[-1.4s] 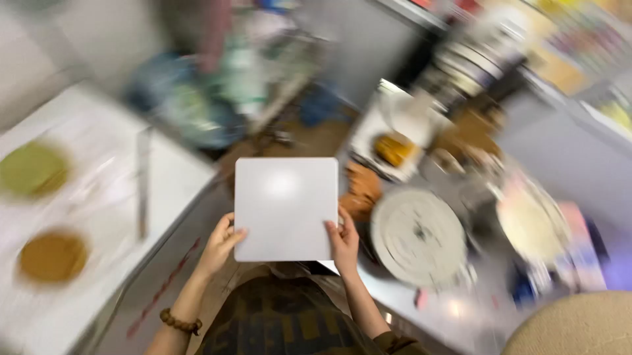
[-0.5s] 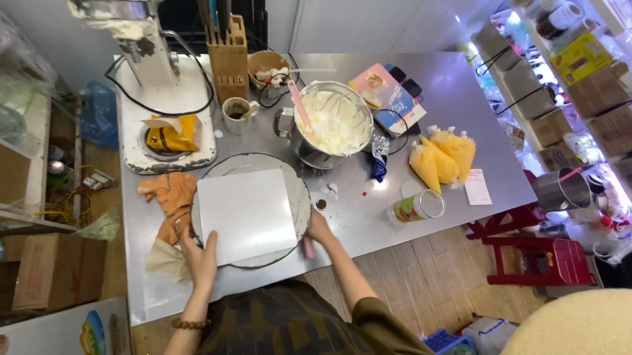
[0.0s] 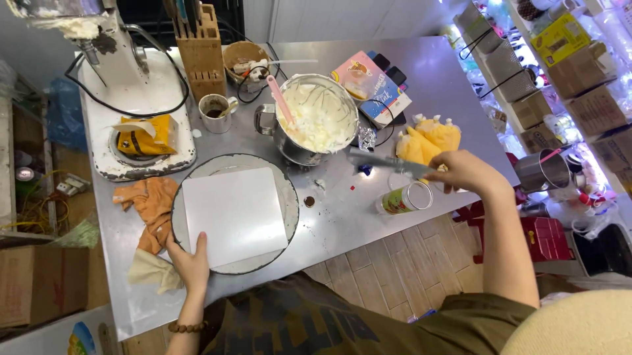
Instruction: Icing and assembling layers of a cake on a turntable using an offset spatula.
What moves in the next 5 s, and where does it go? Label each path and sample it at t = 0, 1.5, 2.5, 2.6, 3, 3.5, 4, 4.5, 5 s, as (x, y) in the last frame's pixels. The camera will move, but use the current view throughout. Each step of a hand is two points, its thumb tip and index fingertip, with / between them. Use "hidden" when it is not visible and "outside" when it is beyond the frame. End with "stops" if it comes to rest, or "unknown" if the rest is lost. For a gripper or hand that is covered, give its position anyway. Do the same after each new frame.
offset spatula with pink handle: (405, 167) (263, 222) (354, 133) (354, 136) (342, 138) (350, 131) (299, 220) (284, 216) (286, 229)
right hand: (428, 179)/(433, 173) (299, 236)/(286, 226) (366, 127)/(354, 128) (366, 130)/(358, 129) (351, 133)/(344, 133) (379, 136)/(369, 128) (329, 218)/(314, 214) (314, 214)/(302, 212) (314, 231)/(304, 226)

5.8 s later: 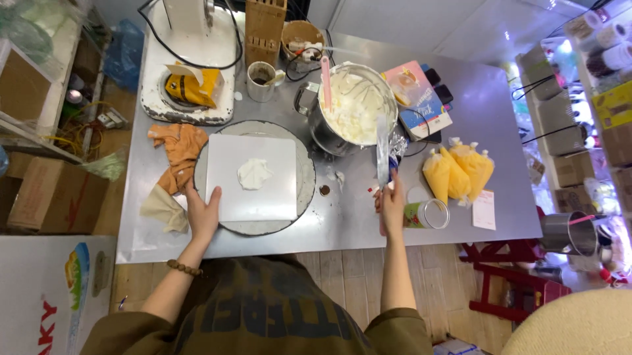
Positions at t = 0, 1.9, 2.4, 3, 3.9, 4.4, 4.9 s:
offset spatula with pink handle: (383, 170) (223, 230) (283, 197) (338, 190) (349, 90) (419, 102) (395, 99)
thin green cake layer: hidden outside (177, 179) (246, 156) (250, 166) stops
left hand: (218, 191)/(194, 178) outside (160, 175)/(159, 157) (272, 178)/(270, 147) (275, 198)/(263, 151) (243, 182)/(207, 151) (233, 185)/(208, 161)
right hand: (385, 186)/(392, 169) (234, 255)/(236, 238) (275, 229)/(285, 214) (332, 214)/(338, 204) (359, 118)/(366, 102) (435, 109)/(433, 112) (399, 99)/(406, 104)

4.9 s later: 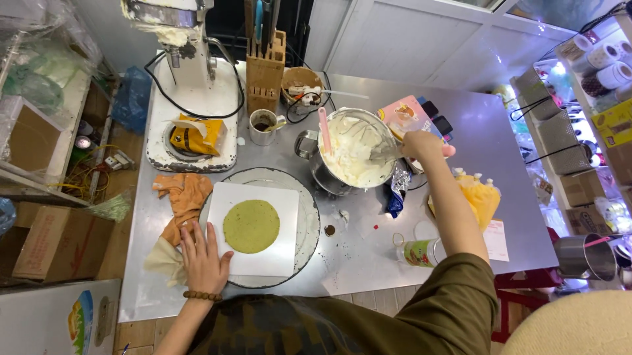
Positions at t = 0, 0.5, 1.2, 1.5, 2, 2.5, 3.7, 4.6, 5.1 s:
offset spatula with pink handle: (403, 151) (360, 146) (392, 139) (329, 209) (307, 228) (289, 252) (403, 153) (282, 248) (305, 238)
left hand: (233, 250)/(208, 224) (234, 251)/(209, 223) (227, 246)/(204, 224) (231, 242)/(201, 229) (228, 243)/(203, 234) stops
right hand: (407, 152)/(414, 156) (359, 146)/(366, 156) (398, 149)/(394, 156) (357, 233)/(344, 218) (338, 244)/(323, 239) (315, 270)/(307, 262) (407, 140)/(406, 141) (306, 272)/(292, 256) (332, 252)/(318, 241)

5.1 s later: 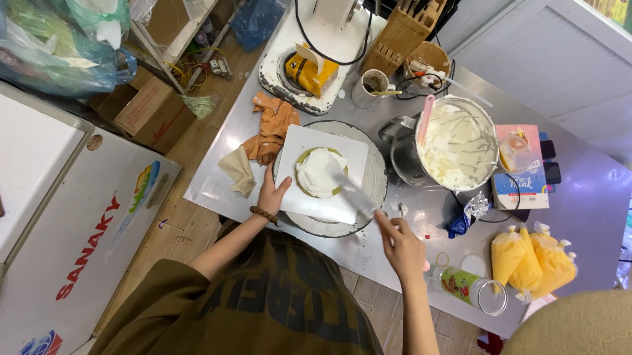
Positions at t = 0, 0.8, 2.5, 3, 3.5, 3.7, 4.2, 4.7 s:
offset spatula with pink handle: (365, 205) (339, 208) (245, 132) (248, 141) (249, 147) (243, 143) (377, 204) (385, 200)
green cake layer with browned face: hidden hidden outside outside outside outside (254, 131) (317, 152)
left hand: (293, 174)/(273, 159) (293, 176)/(273, 161) (136, 130)/(129, 118) (37, 140)/outside outside outside (258, 118)/(266, 108) (327, 145)/(322, 128)
right hand: (384, 230)/(377, 213) (350, 236)/(347, 222) (252, 173)/(254, 146) unknown

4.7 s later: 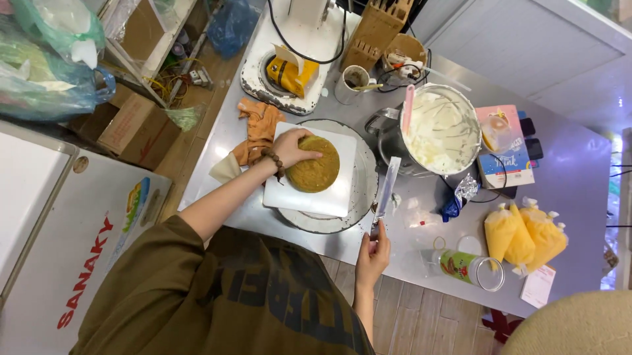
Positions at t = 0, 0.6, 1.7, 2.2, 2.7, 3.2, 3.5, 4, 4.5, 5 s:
offset spatula with pink handle: (383, 202) (361, 172) (502, 161) (459, 157) (482, 134) (382, 180) (346, 195) (387, 192) (479, 130) (461, 138)
left hand: (320, 155)/(313, 138) (323, 188)/(334, 153) (271, 166)/(262, 148) (270, 166)/(263, 149) (274, 166)/(266, 150) (287, 168)/(268, 153) (287, 169)/(272, 155) (285, 169)/(272, 156) (280, 165)/(268, 152) (279, 162)/(268, 150)
right hand: (365, 236)/(380, 223) (341, 205)/(363, 188) (492, 168)/(500, 173) (459, 155)/(463, 158) (488, 146)/(486, 152) (397, 206)/(391, 191) (361, 221)/(356, 206) (423, 234)/(412, 216) (479, 124)/(478, 126) (470, 140)/(467, 140)

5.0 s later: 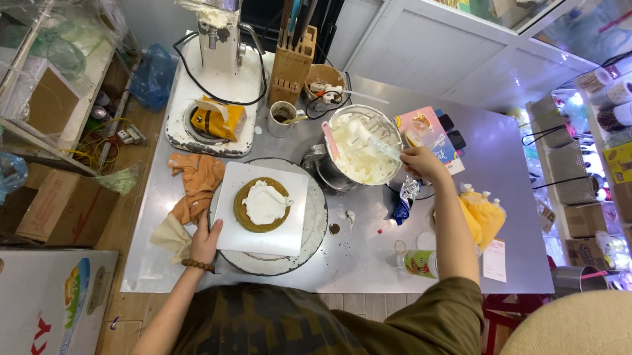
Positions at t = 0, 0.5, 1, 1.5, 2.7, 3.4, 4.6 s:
offset spatula with pink handle: (395, 154) (371, 153) (329, 198) (310, 215) (316, 234) (318, 232) (314, 222)
right hand: (402, 155)/(401, 154) (373, 153)/(373, 154) (355, 220)/(343, 204) (331, 239)/(322, 225) (339, 248)/(329, 238) (338, 257)/(332, 242) (345, 242)/(331, 227)

